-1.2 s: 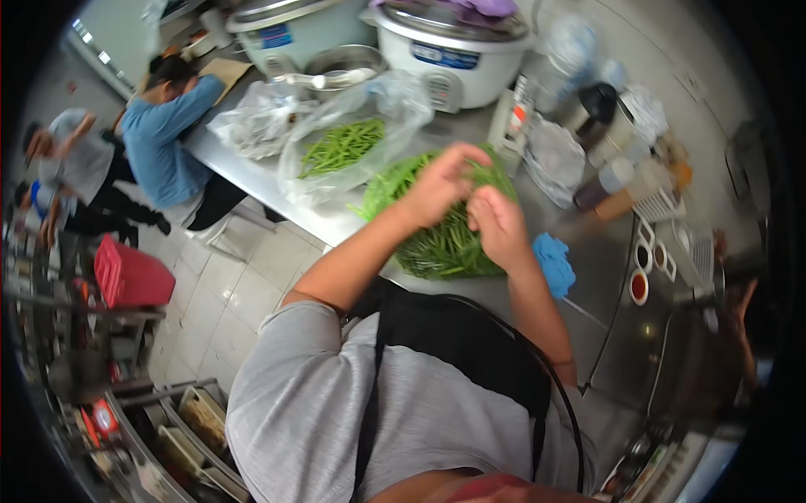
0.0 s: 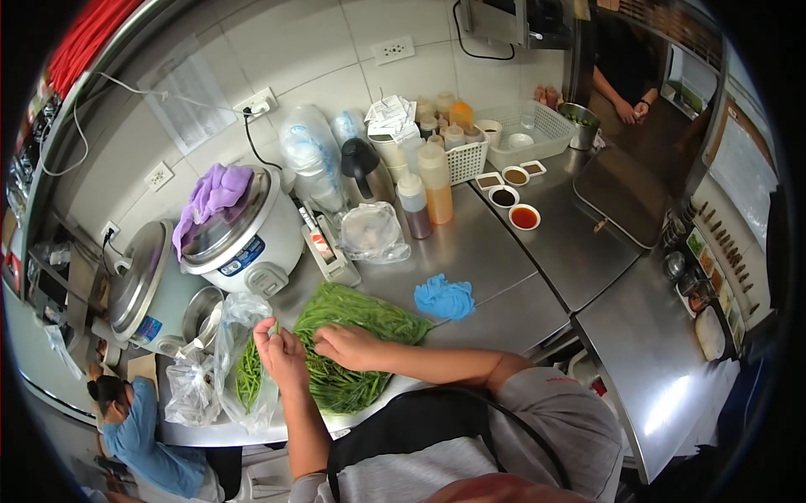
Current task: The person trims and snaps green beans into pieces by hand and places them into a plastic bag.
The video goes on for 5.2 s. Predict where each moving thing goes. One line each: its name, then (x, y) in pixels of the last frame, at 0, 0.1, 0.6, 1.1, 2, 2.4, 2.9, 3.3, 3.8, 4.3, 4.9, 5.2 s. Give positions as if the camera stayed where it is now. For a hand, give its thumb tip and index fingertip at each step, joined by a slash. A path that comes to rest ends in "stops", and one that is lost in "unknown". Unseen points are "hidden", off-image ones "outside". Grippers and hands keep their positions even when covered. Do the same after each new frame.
green bean: (273, 331) (279, 340) (247, 348) (274, 350) (306, 347) hidden hidden hidden hidden hidden hidden hidden
green bean: hidden hidden hidden hidden hidden hidden hidden hidden (304, 349) (290, 350) (287, 343) (324, 346)
left hand: (276, 332)/(271, 320) (267, 336)/(272, 324) (228, 355)/(242, 337) (262, 356)/(275, 344) (294, 345)/(299, 340) (311, 365)/(311, 360) (224, 351)/(211, 346) (287, 345)/(276, 331) (299, 344)/(304, 337) (272, 342)/(284, 336) (283, 336)/(297, 339) (329, 347)/(335, 350)
right hand: (317, 348)/(323, 344) (311, 354)/(311, 348) (318, 365)/(328, 369) (320, 330)/(319, 342) (323, 347)/(324, 347) (322, 339)/(327, 341) (337, 356)/(336, 350) (348, 350)/(350, 345) (327, 358)/(326, 352) (329, 360)/(333, 355) (336, 365)/(335, 360) (334, 348)/(330, 339)

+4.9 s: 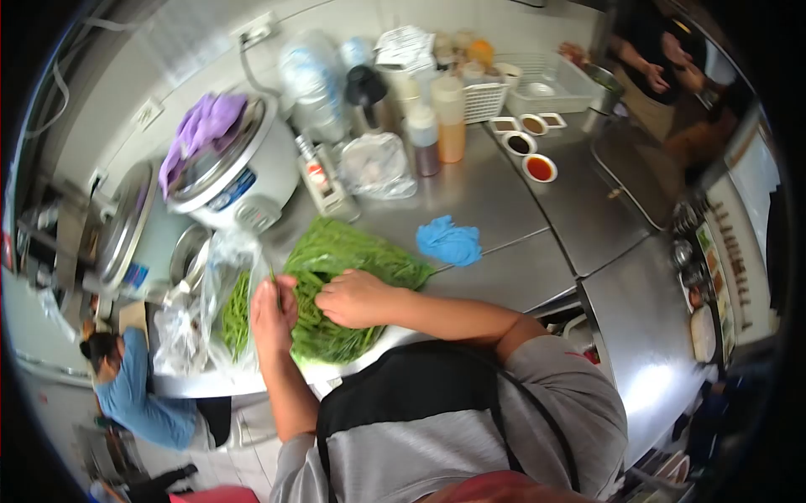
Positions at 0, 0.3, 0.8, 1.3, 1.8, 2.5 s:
green bean: (276, 289) (316, 291) hidden hidden hidden hidden
left hand: (271, 281)/(287, 284) (323, 292)/(328, 295) (309, 297)/(315, 296) (203, 326)/(184, 325) (283, 349)/(252, 357) (293, 350)/(260, 346)
right hand: (329, 313)/(328, 307) (328, 294)/(324, 284) (323, 288)/(322, 288) (354, 269)/(347, 263) (442, 261)/(438, 241) (444, 264)/(440, 245)

